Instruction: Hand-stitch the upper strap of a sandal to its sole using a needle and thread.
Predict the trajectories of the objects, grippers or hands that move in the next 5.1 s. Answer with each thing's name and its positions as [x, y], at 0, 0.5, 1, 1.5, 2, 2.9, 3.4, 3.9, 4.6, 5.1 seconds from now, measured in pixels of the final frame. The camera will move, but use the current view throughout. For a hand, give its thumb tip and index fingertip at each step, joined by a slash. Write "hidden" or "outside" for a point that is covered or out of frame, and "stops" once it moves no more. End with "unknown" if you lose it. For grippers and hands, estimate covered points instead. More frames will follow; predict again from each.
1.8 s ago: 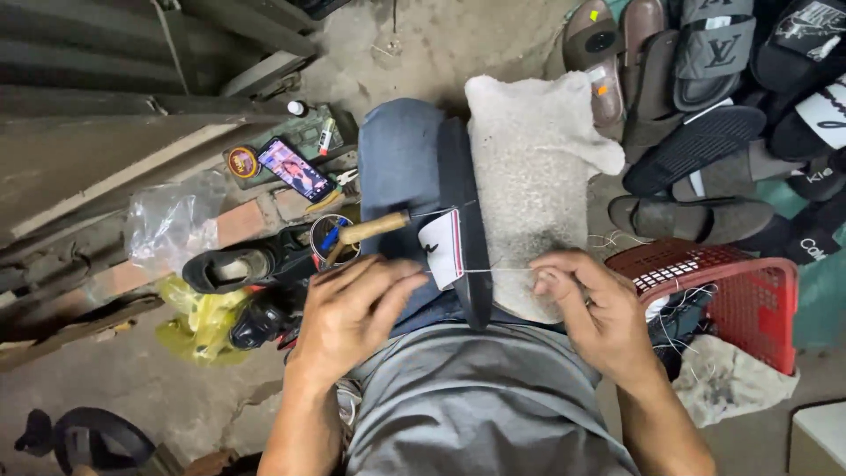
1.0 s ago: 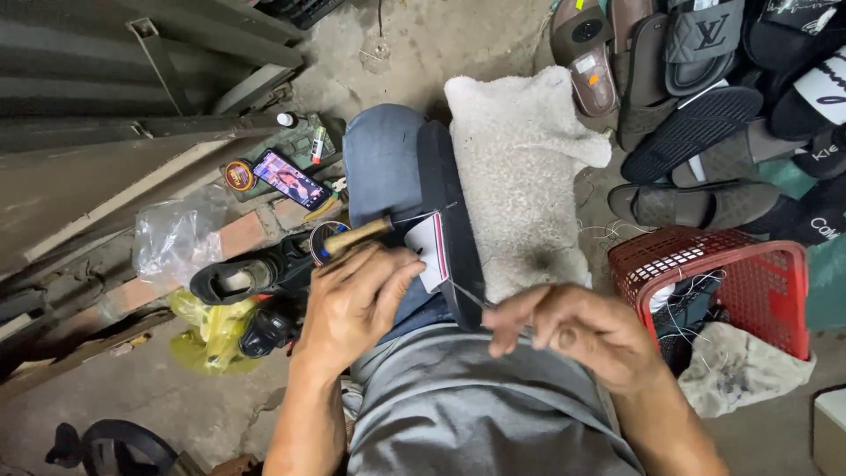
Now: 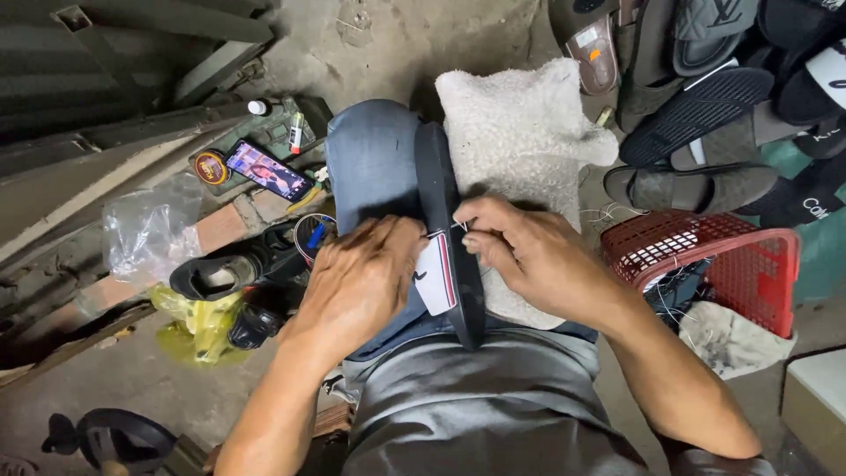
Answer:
black slide sandal with white strap: [446, 238] [443, 238] [445, 239] [446, 242] [446, 242] [454, 241] [455, 242] stops
wooden-handled stitching awl: [431, 234] hidden hidden hidden hidden [437, 378] [466, 397] [444, 431] outside [413, 341]
white thread: [460, 225] [416, 240] [398, 245] [417, 235] [410, 246] [460, 327] [474, 330] [491, 347] [463, 360] [459, 325]
left hand: [420, 243]/[409, 257] [427, 267]/[397, 253] [390, 273]/[348, 246] [364, 263]/[351, 238] [367, 274]/[369, 252] [450, 368]/[455, 347] [455, 378]/[479, 359] [494, 426]/[492, 414] outside/[454, 463] [442, 350]/[424, 333]
right hand: [473, 237]/[458, 215] [512, 256]/[433, 228] [516, 252]/[440, 224] [507, 285]/[478, 274] [519, 357]/[494, 365] [470, 327]/[484, 272] [483, 345]/[489, 273] [488, 343]/[499, 275] [487, 349]/[498, 280] [486, 354]/[497, 277]

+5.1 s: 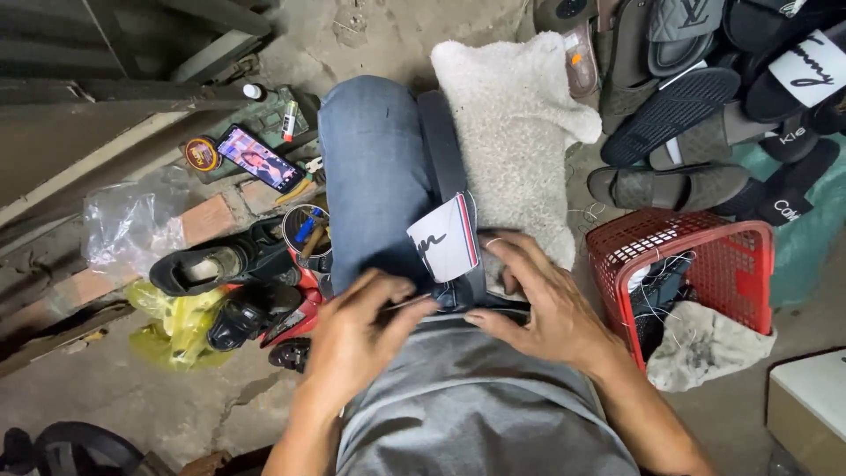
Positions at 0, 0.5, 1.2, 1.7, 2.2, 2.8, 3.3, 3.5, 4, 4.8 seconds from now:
black slide sandal with white strap: [449, 209] [448, 207] [438, 205] [440, 203] [429, 202] [431, 195] [433, 196] [435, 198] [437, 197] [433, 192]
white thread: [447, 283] [435, 276] [409, 220] [385, 179] [391, 203] [413, 196] [401, 178] [376, 195] [386, 214] [386, 214]
left hand: [430, 310]/[412, 295] [433, 297]/[430, 290] [362, 238]/[354, 260] [303, 225]/[300, 202] [362, 268]/[388, 236] [365, 266]/[400, 221] [323, 232]/[325, 179] [261, 248]/[258, 217] [268, 291]/[285, 261] [364, 256]/[404, 221]
right hand: [474, 318]/[484, 242] [471, 283]/[484, 219] [456, 260]/[495, 177] [447, 263]/[472, 219] [415, 266]/[456, 204] [415, 260]/[456, 200] [422, 259]/[460, 197] [424, 261]/[462, 202] [427, 262]/[463, 201] [422, 255]/[463, 204]

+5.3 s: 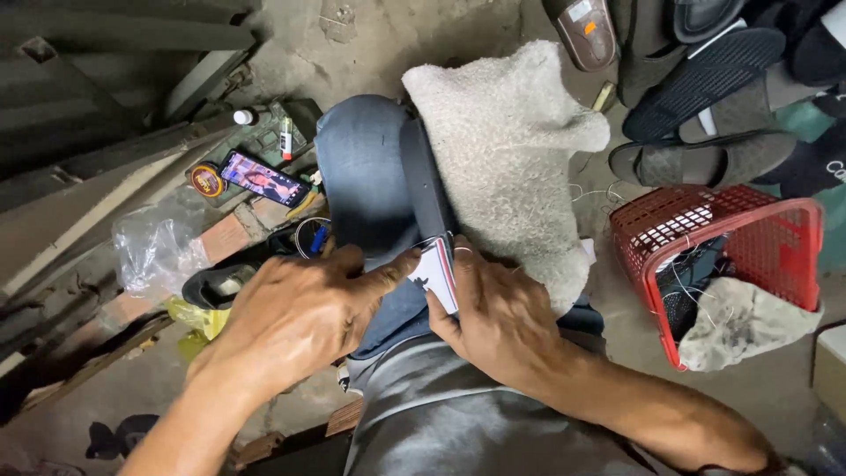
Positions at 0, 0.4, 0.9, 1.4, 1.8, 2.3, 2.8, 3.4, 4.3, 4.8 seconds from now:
black slide sandal with white strap: [431, 225] [434, 218] [438, 217] [441, 217] [438, 215] [421, 227] [404, 254] [418, 251] [422, 236] [422, 227]
white thread: [461, 249] [461, 249] [461, 249] [461, 249] [447, 260] [429, 274] [425, 266] [502, 190] [470, 199] [470, 199]
left hand: [367, 299]/[418, 251] [363, 296]/[427, 245] [380, 292]/[441, 241] [402, 281]/[450, 235] [397, 265]/[438, 244] [364, 255]/[383, 243] [352, 263]/[360, 249] [359, 265]/[371, 253] [401, 278]/[387, 266] [402, 268]/[356, 282]
right hand: [430, 290]/[457, 245] [435, 283]/[460, 235] [438, 281]/[465, 232] [441, 281]/[466, 232] [428, 285]/[460, 235] [388, 335]/[427, 254] [395, 346]/[423, 258] [624, 139]/[655, 103] [412, 312]/[439, 254] [411, 305]/[434, 245]

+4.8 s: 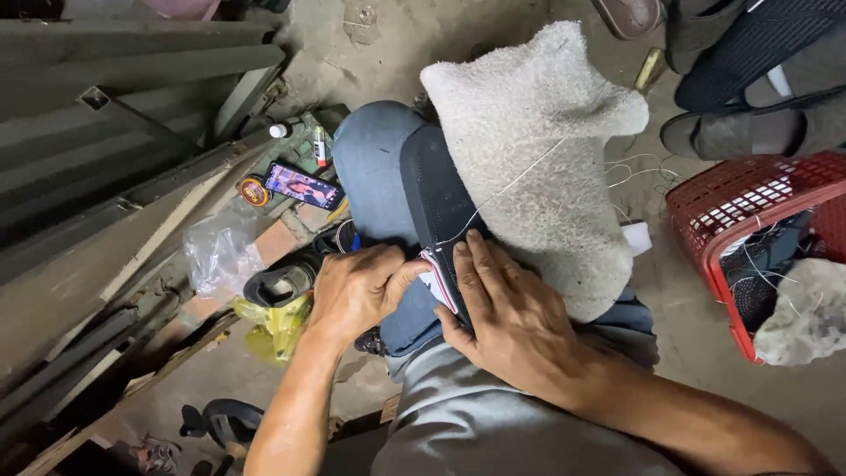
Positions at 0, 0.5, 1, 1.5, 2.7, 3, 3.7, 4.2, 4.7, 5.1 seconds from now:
left hand: [427, 269]/[384, 284] [426, 267]/[379, 287] [424, 268]/[378, 284] [370, 304]/[405, 270] [345, 309]/[409, 264] [355, 298]/[420, 259] [376, 284]/[431, 250] [356, 307]/[420, 257] [357, 302]/[417, 257] [357, 311]/[413, 259]
right hand: [436, 306]/[456, 246] [436, 306]/[456, 248] [434, 304]/[458, 247] [431, 311]/[459, 253] [432, 314]/[456, 264] [435, 309]/[460, 259] [444, 308]/[474, 255] [440, 309]/[459, 259] stops

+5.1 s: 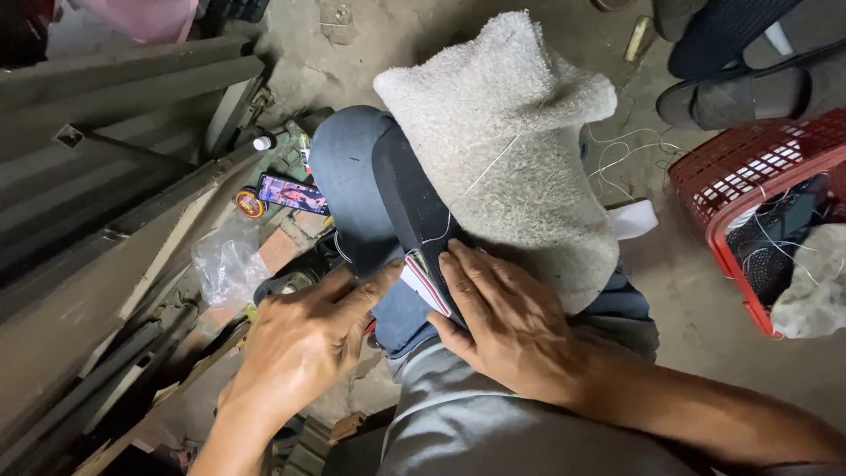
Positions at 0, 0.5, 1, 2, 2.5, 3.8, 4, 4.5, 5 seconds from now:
black slide sandal with white strap: [420, 225] [422, 223] [425, 219] [418, 224] [423, 235] [417, 254] [424, 250] [430, 254] [435, 252]
white thread: [472, 186] [472, 186] [472, 186] [472, 186] [472, 186] [415, 269] [436, 274] [443, 239] [442, 245]
left hand: [345, 320]/[394, 264] [352, 301]/[401, 260] [380, 272]/[412, 247] [375, 259]/[384, 251] [385, 305]/[401, 268] [369, 286]/[374, 283] [386, 279]/[383, 281] [417, 271]/[386, 277] [419, 282]/[383, 275]
right hand: [425, 313]/[442, 260] [424, 312]/[442, 257] [428, 307]/[448, 252] [407, 340]/[420, 269] [441, 317]/[448, 272] [441, 281]/[438, 272] [490, 338]/[477, 341] [456, 262]/[440, 241] [509, 254]/[416, 258]

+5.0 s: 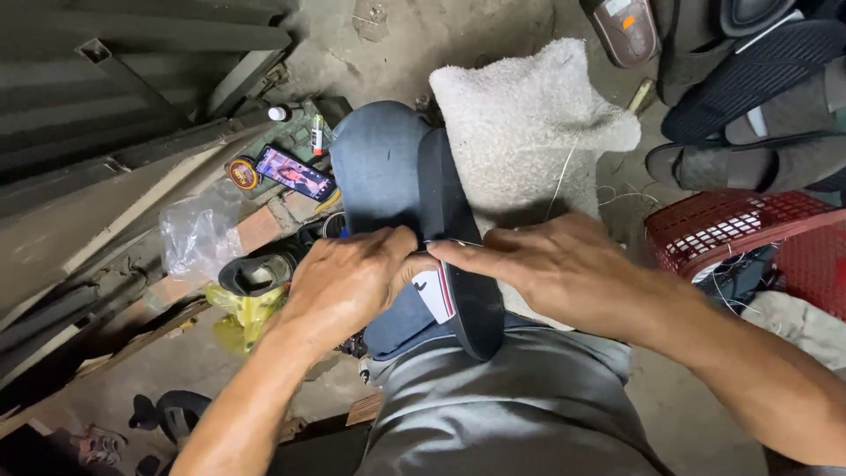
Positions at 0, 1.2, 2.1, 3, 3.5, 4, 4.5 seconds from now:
wooden-handled stitching awl: hidden [396, 257] [379, 272] [374, 285] hidden hidden hidden
white thread: [456, 242] [407, 255] [404, 264] [418, 251] [420, 239] [428, 234] [424, 233]
left hand: [435, 271]/[398, 260] [430, 263]/[365, 266] [426, 292]/[357, 294] [400, 290]/[385, 277] [434, 257]/[440, 251] [447, 253]/[449, 250] [403, 240]/[412, 240]
right hand: [523, 259]/[437, 247] [486, 277]/[430, 244] [475, 279]/[442, 248] [514, 277]/[480, 269] [459, 306]/[464, 235] [470, 264]/[472, 231] [470, 259]/[466, 232]

